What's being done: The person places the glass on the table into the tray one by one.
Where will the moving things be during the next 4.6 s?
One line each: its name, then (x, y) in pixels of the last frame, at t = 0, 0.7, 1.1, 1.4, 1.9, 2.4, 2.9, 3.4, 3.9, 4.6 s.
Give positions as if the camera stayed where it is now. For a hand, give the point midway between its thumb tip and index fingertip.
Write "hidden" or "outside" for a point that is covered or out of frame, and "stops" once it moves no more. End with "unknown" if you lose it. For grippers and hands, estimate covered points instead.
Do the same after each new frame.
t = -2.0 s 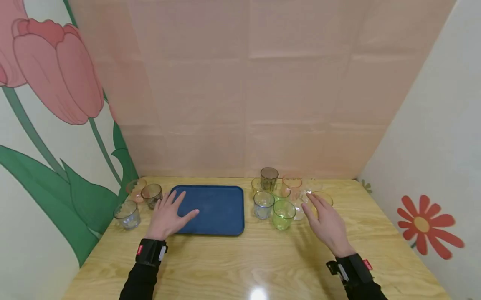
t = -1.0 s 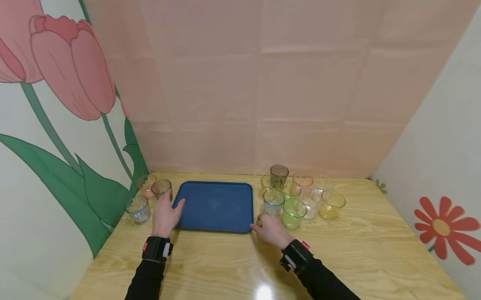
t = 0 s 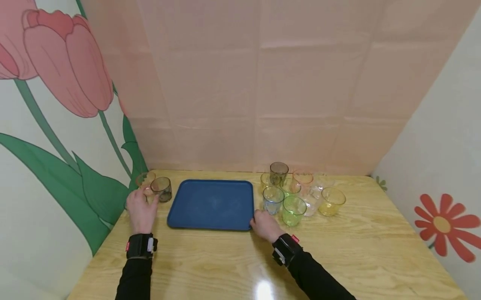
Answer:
light blue glass: (138, 207) (140, 205) (140, 205) (139, 204) (139, 204) (140, 202) (139, 199) (151, 193) (169, 189) (184, 188)
left hand: (164, 191) (149, 200) (147, 201) (148, 204) (150, 202) (151, 196) (152, 193) (163, 188) (182, 185) (197, 184)

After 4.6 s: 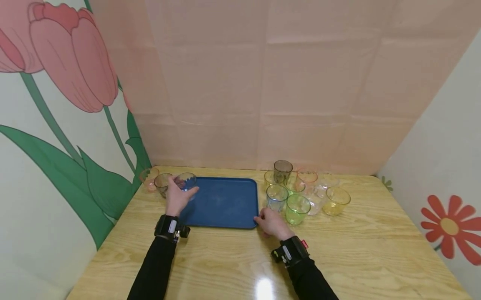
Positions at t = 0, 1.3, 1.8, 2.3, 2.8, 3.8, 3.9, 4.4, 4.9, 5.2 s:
left hand: (200, 181) (204, 173) (204, 172) (202, 174) (201, 174) (200, 173) (200, 173) (198, 174) (198, 172) (197, 170)

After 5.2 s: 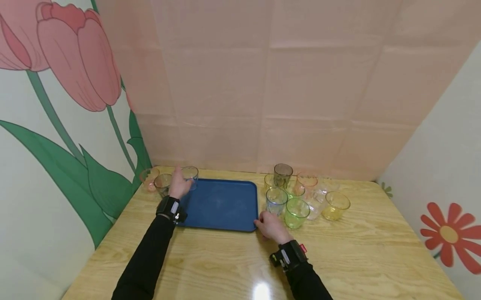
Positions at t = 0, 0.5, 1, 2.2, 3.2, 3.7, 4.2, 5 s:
smoky gray glass: (163, 185) (163, 185) (163, 185) (165, 184) (162, 187) (166, 190) (173, 190) (181, 192)
left hand: (197, 171) (189, 172) (175, 177) (176, 180) (175, 181) (178, 183) (187, 183) (197, 187)

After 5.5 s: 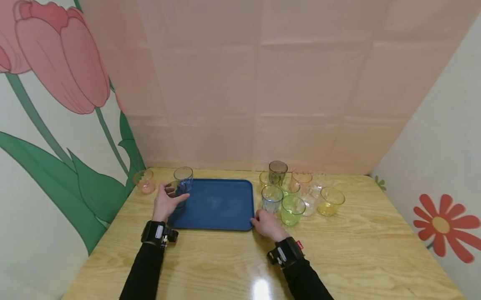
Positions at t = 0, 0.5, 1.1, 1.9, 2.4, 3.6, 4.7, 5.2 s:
left hand: (190, 188) (192, 189) (192, 188) (191, 185) (180, 179) (154, 180) unknown

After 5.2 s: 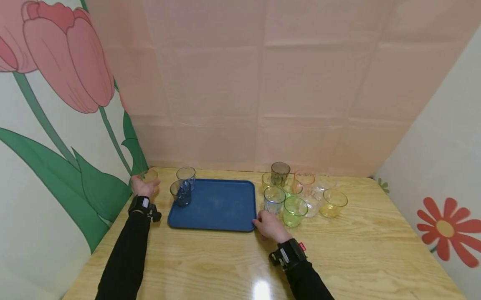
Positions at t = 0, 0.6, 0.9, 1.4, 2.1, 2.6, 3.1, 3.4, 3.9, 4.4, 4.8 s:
pink glass: (148, 181) (147, 183) (149, 184) (150, 190) (155, 193) (160, 195) (165, 201) (170, 206) (174, 209) stops
left hand: (160, 178) (160, 180) (161, 179) (163, 184) (169, 186) (176, 187) (183, 193) (187, 201) (190, 208) (190, 206) (181, 194)

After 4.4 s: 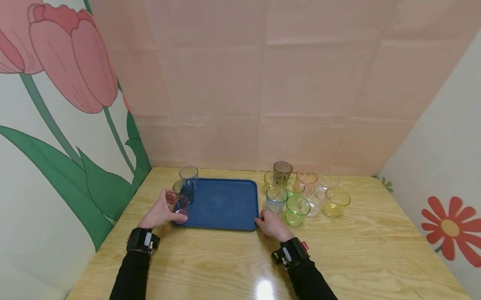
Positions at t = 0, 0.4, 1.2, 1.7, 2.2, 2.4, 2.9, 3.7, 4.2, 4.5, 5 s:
green glass: (298, 211) (298, 211) (298, 211) (298, 211) (298, 211) (298, 211) (293, 210) (293, 211) (293, 208) (294, 199) (277, 198)
left hand: (192, 205) (184, 193) (180, 209) (183, 214) stops
right hand: (269, 222) (270, 222) (270, 223) (271, 217) (291, 197) (300, 195) (302, 200) (302, 209) (304, 205) (302, 198) (284, 193)

